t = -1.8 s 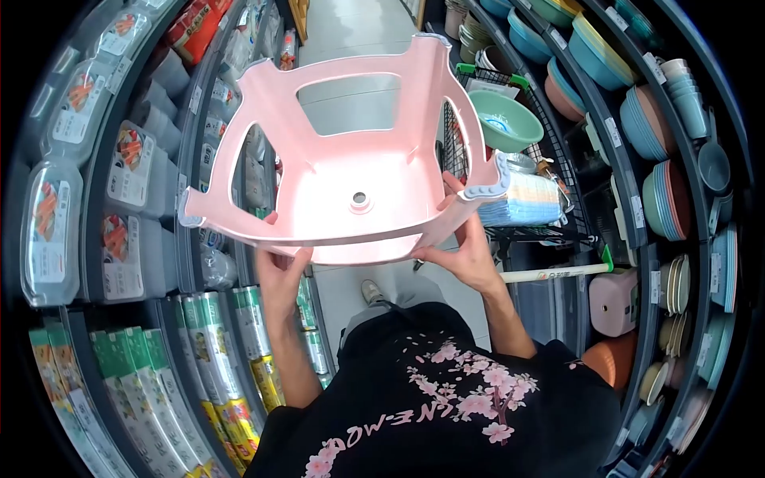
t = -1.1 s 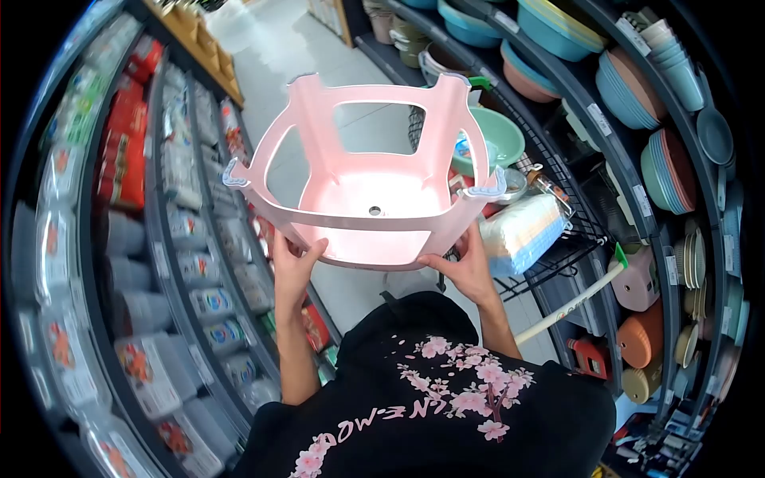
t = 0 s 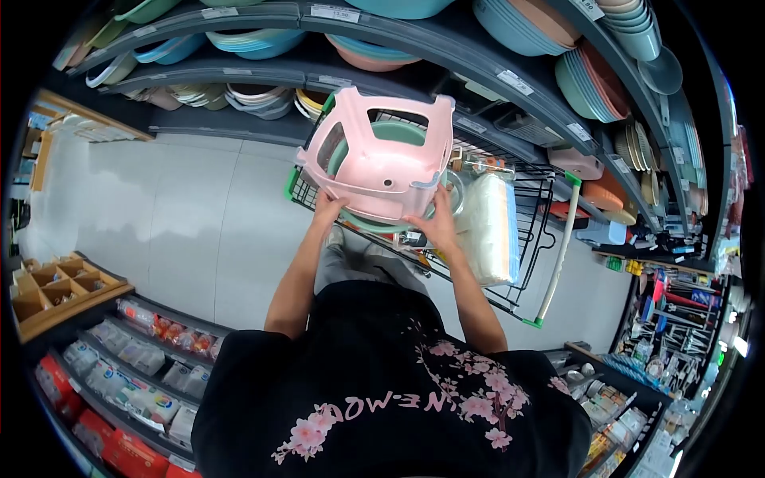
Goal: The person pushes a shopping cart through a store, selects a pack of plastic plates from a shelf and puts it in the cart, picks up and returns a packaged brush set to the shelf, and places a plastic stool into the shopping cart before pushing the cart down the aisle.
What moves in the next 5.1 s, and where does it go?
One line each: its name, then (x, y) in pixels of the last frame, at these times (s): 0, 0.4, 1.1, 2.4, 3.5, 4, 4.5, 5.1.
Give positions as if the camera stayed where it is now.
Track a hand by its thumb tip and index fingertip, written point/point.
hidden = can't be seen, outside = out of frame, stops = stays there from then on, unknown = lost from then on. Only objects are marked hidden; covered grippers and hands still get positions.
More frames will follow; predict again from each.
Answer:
pink plastic stool: (382, 165) (385, 157) (390, 156) (390, 155) (408, 168) stops
left hand: (349, 200)/(337, 179) (354, 193)/(339, 169) (357, 194)/(350, 166) (359, 191)/(354, 177) (515, 384)/(536, 342) (545, 399)/(565, 375) (597, 364)/(605, 344) (620, 314)/(623, 275)
right hand: (409, 218)/(433, 192) (404, 218)/(427, 187) (407, 220)/(430, 193) (404, 222)/(428, 203) (519, 379)/(540, 344) unknown

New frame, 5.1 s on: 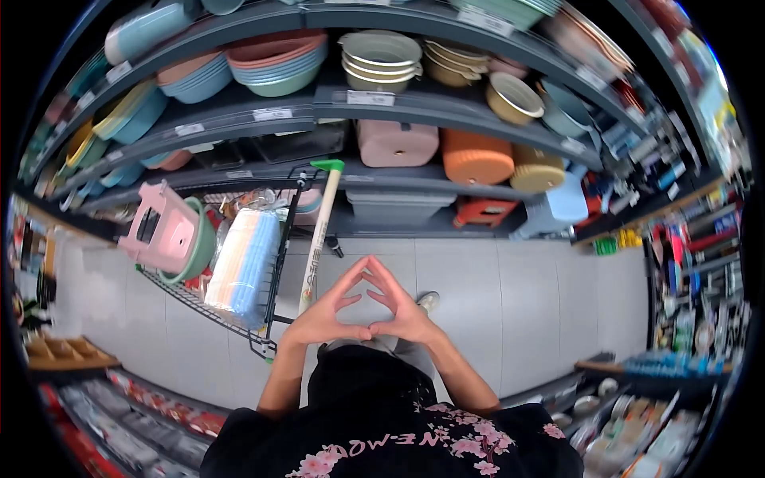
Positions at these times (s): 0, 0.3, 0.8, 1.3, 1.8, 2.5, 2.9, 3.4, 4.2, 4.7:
wire shopping cart with green-tipped handle: (227, 251) (227, 251) (227, 251) (228, 260) (230, 265) (206, 268) (197, 271) (184, 277) (150, 282) (138, 279)
left hand: (375, 340)/(370, 260) (414, 272)/(388, 208) (385, 214)/(349, 199) (331, 275)/(309, 280) (306, 297)/(304, 301) (265, 315)/(261, 319) (248, 320)/(246, 324) (222, 323)/(222, 325) (168, 317)/(168, 322) (146, 307)/(147, 311)
right hand: (371, 335)/(378, 257) (404, 276)/(393, 207) (384, 217)/(351, 193) (327, 253)/(310, 241) (312, 263)/(310, 260) (273, 286)/(270, 279) (257, 292)/(253, 283) (228, 293)/(227, 287) (175, 293)/(173, 288) (152, 283)/(151, 279)

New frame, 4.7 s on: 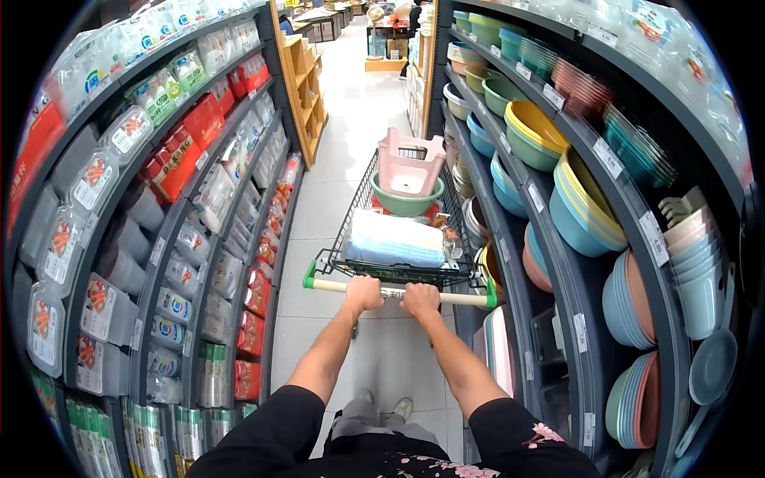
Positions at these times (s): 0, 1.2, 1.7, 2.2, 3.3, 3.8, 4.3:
wire shopping cart with green-tipped handle: (403, 227) (379, 178) (380, 170) (386, 157) (379, 138) (362, 123) (353, 118)
left hand: (380, 297)/(375, 295) (368, 238)/(365, 237) (371, 227)/(368, 228) (375, 217)/(369, 217) (366, 197)/(362, 197) (366, 173)/(362, 175) (367, 158)/(364, 161)
right hand: (408, 300)/(414, 297) (395, 242)/(399, 241) (396, 231)/(401, 229) (397, 216)/(401, 214) (388, 193)/(391, 193) (387, 169)/(389, 170) (386, 153)/(388, 154)

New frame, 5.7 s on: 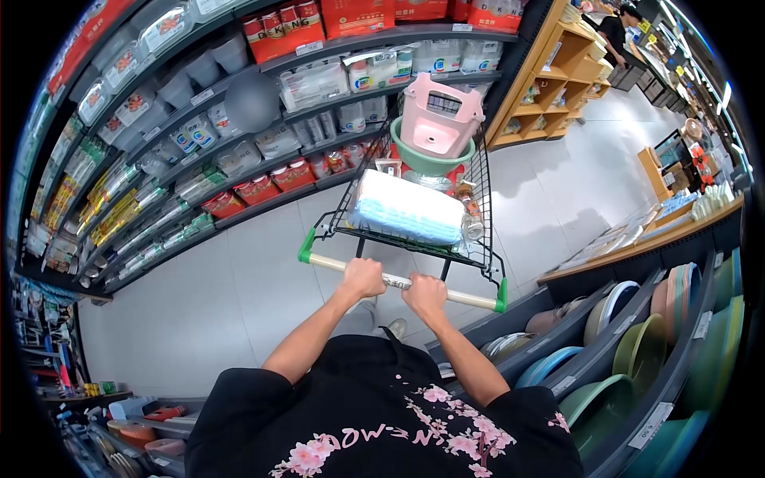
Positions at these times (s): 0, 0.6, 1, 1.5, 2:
wire shopping cart with green-tipped handle: (418, 194) (386, 212) (370, 223) (348, 234) (336, 244)
left hand: (377, 282)/(374, 279) (367, 311)/(363, 308) (366, 325)/(365, 321) (364, 333)/(361, 329) (366, 341)/(361, 339)
right hand: (412, 288)/(415, 284) (401, 310)/(403, 305) (401, 319)/(403, 315) (395, 322)/(396, 317) (396, 327)/(395, 321)

